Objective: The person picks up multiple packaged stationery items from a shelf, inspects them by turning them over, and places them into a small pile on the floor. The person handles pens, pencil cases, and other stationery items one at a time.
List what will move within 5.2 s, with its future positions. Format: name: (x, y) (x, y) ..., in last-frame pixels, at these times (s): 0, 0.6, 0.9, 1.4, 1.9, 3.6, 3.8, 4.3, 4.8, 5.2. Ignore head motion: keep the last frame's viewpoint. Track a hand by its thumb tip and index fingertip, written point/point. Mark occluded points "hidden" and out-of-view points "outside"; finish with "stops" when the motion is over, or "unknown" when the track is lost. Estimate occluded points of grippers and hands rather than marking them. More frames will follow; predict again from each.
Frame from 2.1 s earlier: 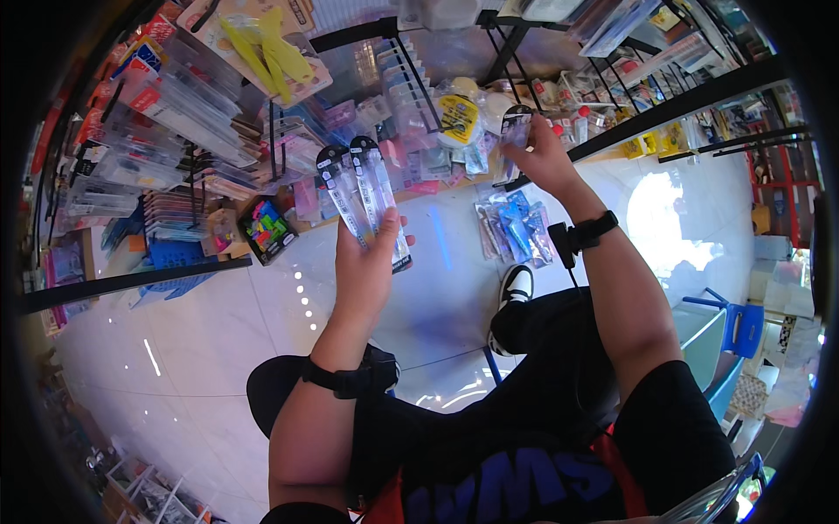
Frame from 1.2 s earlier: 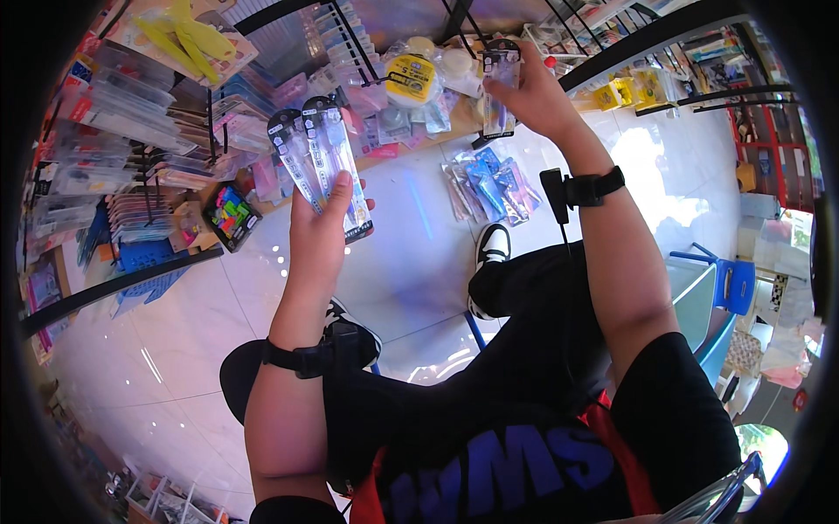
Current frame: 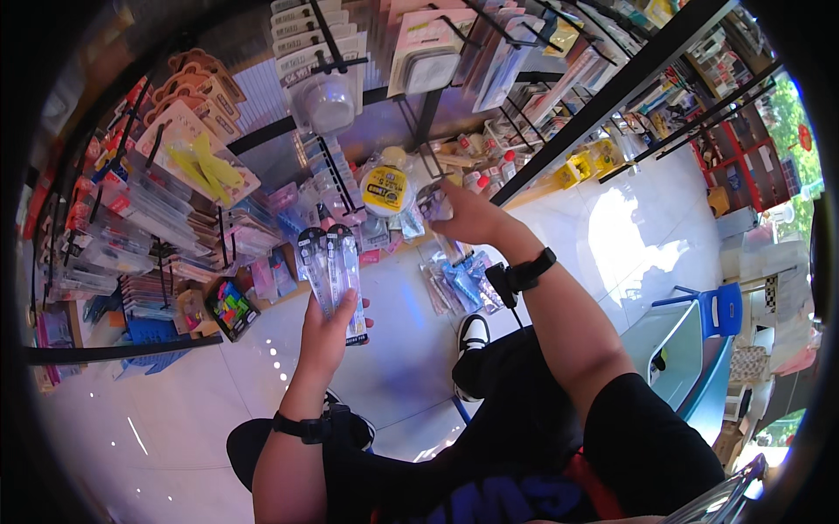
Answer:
clear stationery pack with black top: (434, 206) (435, 197) (443, 209) (519, 102) (532, 91) (511, 64) (511, 64) (511, 64) hidden hidden
clear stationery pack with black top: (346, 275) (358, 276) (362, 273) (356, 279) (359, 279) (479, 125) (539, 93) (538, 80) (507, 68) (507, 68)
clear stationery pack with black top: (320, 272) (330, 276) (330, 274) (326, 280) (326, 278) (332, 285) (340, 286) (342, 283) (329, 272) (316, 278)
clear stationery pack with black top: hidden hidden hidden hidden hidden (306, 277) (316, 274) (317, 274) (316, 267) (312, 256)
left hand: (350, 291)/(348, 283) (365, 296)/(356, 283) (365, 295)/(357, 284) (360, 298)/(350, 286) (364, 297)/(356, 285) (351, 293)/(339, 282) (360, 296)/(347, 284) (360, 295)/(349, 284) (363, 295)/(341, 275) (373, 296)/(314, 261)
right hand: (434, 223)/(440, 185) (430, 220)/(444, 174) (440, 229)/(427, 188) (522, 86)/(547, 71) (533, 77)/(571, 66) (456, 123)/(497, 85) (516, 89)/(567, 63) (512, 76)/(556, 51) (477, 99)/(538, 74) (323, 300)/(351, 222)

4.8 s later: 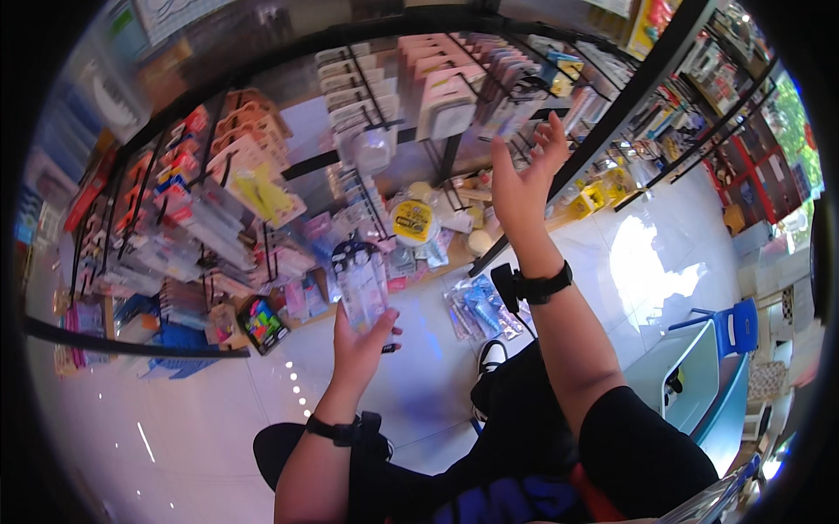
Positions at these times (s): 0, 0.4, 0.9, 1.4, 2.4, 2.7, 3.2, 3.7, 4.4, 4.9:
clear stationery pack with black top: (368, 284) (361, 285) (456, 186) (548, 134) (525, 120) (525, 120) (525, 120) hidden hidden hidden
clear stationery pack with black top: (351, 286) (349, 275) (350, 286) (358, 285) (369, 279) (365, 271) (541, 132) (539, 127) (527, 116) hidden
left hand: (393, 311)/(373, 294) (402, 313)/(351, 280) (382, 305)/(349, 285) (385, 308)/(357, 287) (373, 300)/(363, 278) (395, 314)/(360, 278) (387, 310)/(367, 285) (392, 315)/(376, 290) (396, 314)/(388, 295) (380, 322)/(390, 329)
right hand: (491, 142)/(542, 117) (359, 311)/(384, 247) (431, 211)/(465, 157) (523, 143)/(564, 109) (403, 244)/(414, 199) (361, 295)/(375, 234) (518, 134)/(568, 105) (518, 126)/(562, 102) (506, 144)/(560, 108) (483, 229)/(491, 215)

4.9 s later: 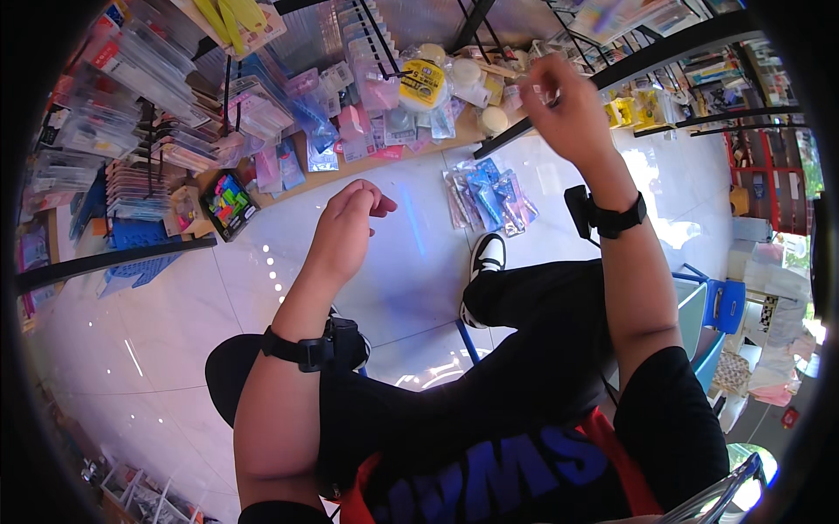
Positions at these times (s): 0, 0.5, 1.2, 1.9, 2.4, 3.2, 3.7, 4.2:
blue compass packs: hidden hidden (489, 189) (491, 188) (491, 182) (486, 180) (377, 219) (329, 229)
left hand: (370, 193)/(382, 203) (393, 185)/(393, 210) (398, 212)/(394, 211) (393, 219)/(391, 217) (398, 223)/(397, 221) (394, 225)/(392, 222) (376, 229)/(339, 201) (342, 228)/(328, 208)
right hand: (522, 93)/(533, 79) (451, 202)/(462, 195) (482, 214)/(519, 191) (495, 206)/(506, 199) (484, 188)/(494, 183) (473, 190)/(491, 187) (359, 202)/(352, 203) (352, 189)/(345, 198)

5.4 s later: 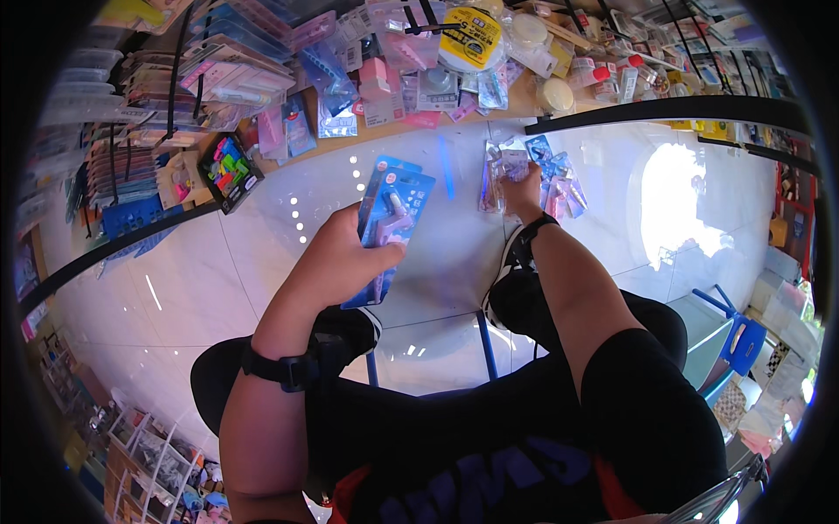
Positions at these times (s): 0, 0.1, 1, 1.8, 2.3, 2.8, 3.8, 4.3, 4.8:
blue compass packs: (389, 225) (385, 228) (391, 222) (355, 216) (374, 234) (366, 241) (303, 220) (396, 272) (364, 280)
purple compass pack with cartoon girl: (509, 168) (494, 177) (494, 168) (439, 173) (448, 226) (426, 262) (386, 263) (361, 269) (322, 313)
pale pink compass pack: (492, 183) (492, 183) (487, 185) (429, 182) (379, 264) (344, 315) (320, 300) hidden hidden
left hand: (401, 250)/(393, 234) (400, 251)/(392, 235) (405, 248)/(396, 233) (381, 202)/(369, 187) (398, 216)/(401, 171) (320, 193)/(399, 160) (326, 218)/(342, 155) (319, 227)/(350, 152) (248, 228)/(340, 152)
right hand: (502, 175)/(527, 163) (500, 172)/(523, 160) (481, 179)/(507, 173) (420, 170)/(409, 158) (420, 221)/(396, 165) (377, 269)/(389, 185) (371, 264)/(370, 171) (394, 280)/(392, 156) (361, 390)/(320, 250)

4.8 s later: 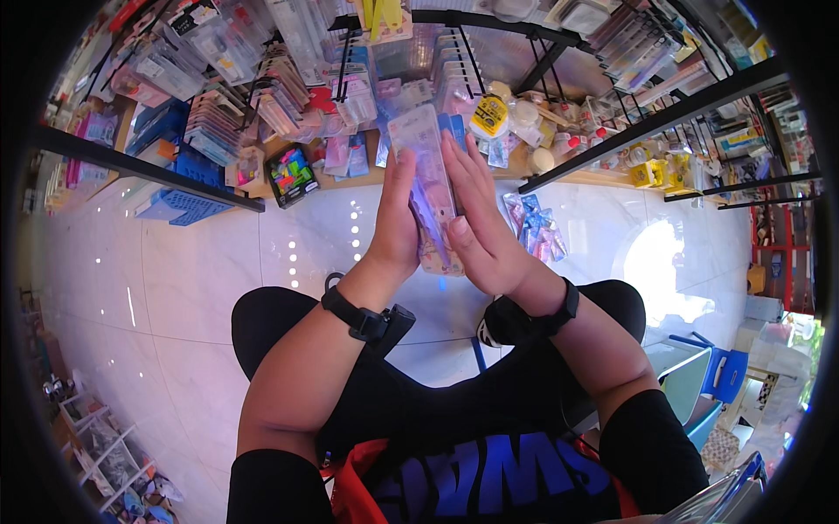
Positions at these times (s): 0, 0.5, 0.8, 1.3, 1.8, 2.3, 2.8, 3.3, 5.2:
blue compass packs: (452, 177) (457, 181) (460, 187) (440, 207) (449, 209) (447, 209) (448, 212) (445, 212) (443, 227)
pink compass pack: hidden hidden hidden hidden hidden (544, 252) (544, 250) (531, 229) (503, 205)
left hand: (396, 147)/(439, 136) (401, 150)/(440, 141) (415, 147)/(435, 131) (441, 155)/(424, 133) (435, 158)/(420, 144) (433, 163)/(413, 159) (434, 164)/(414, 160) (435, 166)/(416, 161) (440, 171)/(417, 167)
right hand: (446, 223)/(449, 146) (457, 202)/(459, 140) (467, 183)/(472, 132) (445, 192)/(453, 150) (512, 183)/(512, 194) (529, 252)/(560, 250) (539, 250)/(555, 254) (525, 230)/(538, 231) (540, 234)/(555, 227)

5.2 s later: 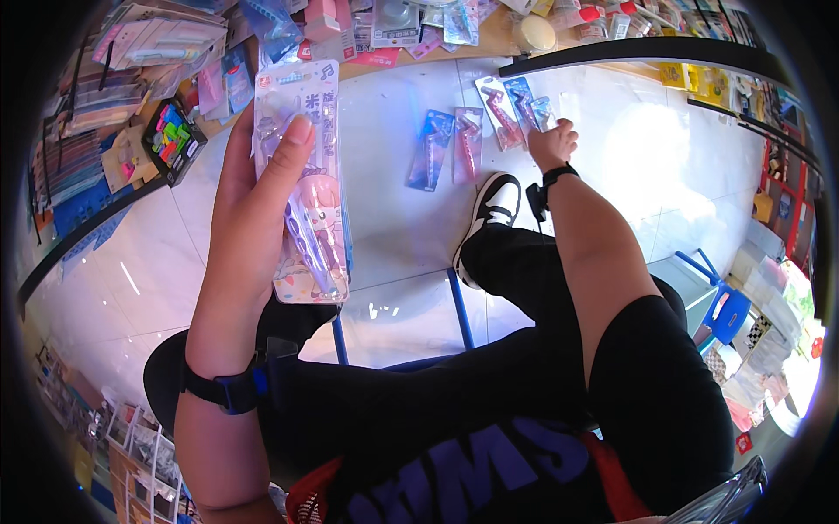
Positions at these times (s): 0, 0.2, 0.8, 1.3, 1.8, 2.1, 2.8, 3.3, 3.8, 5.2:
blue compass packs: (345, 216) (348, 212) hidden hidden hidden hidden (344, 306) (276, 258) (244, 197) (298, 188)
purple compass pack with cartoon girl: (303, 183) (307, 179) (303, 184) (308, 182) (306, 194) (279, 188) (459, 146) (473, 207) (459, 223) (515, 194)
pale pink compass pack: hidden hidden hidden hidden hidden hidden (317, 255) (336, 244) (333, 239) (377, 226)
left hand: (302, 116)/(286, 98) (304, 113)/(290, 96) (302, 118)/(285, 99) (308, 117)/(289, 96) (313, 131)/(291, 102) (273, 138)/(262, 110) (278, 247)/(305, 112) (333, 229)/(228, 70) (247, 182)/(233, 73) (344, 269)/(301, 85)
right hand: (533, 130)/(554, 121) (535, 134)/(560, 122) (516, 124)/(526, 100) (483, 134)/(473, 116) (437, 145)/(420, 122) (321, 107)/(312, 66) (473, 231)/(488, 53) (438, 254)/(393, 126) (417, 244)/(370, 149) (443, 208)/(416, 109)

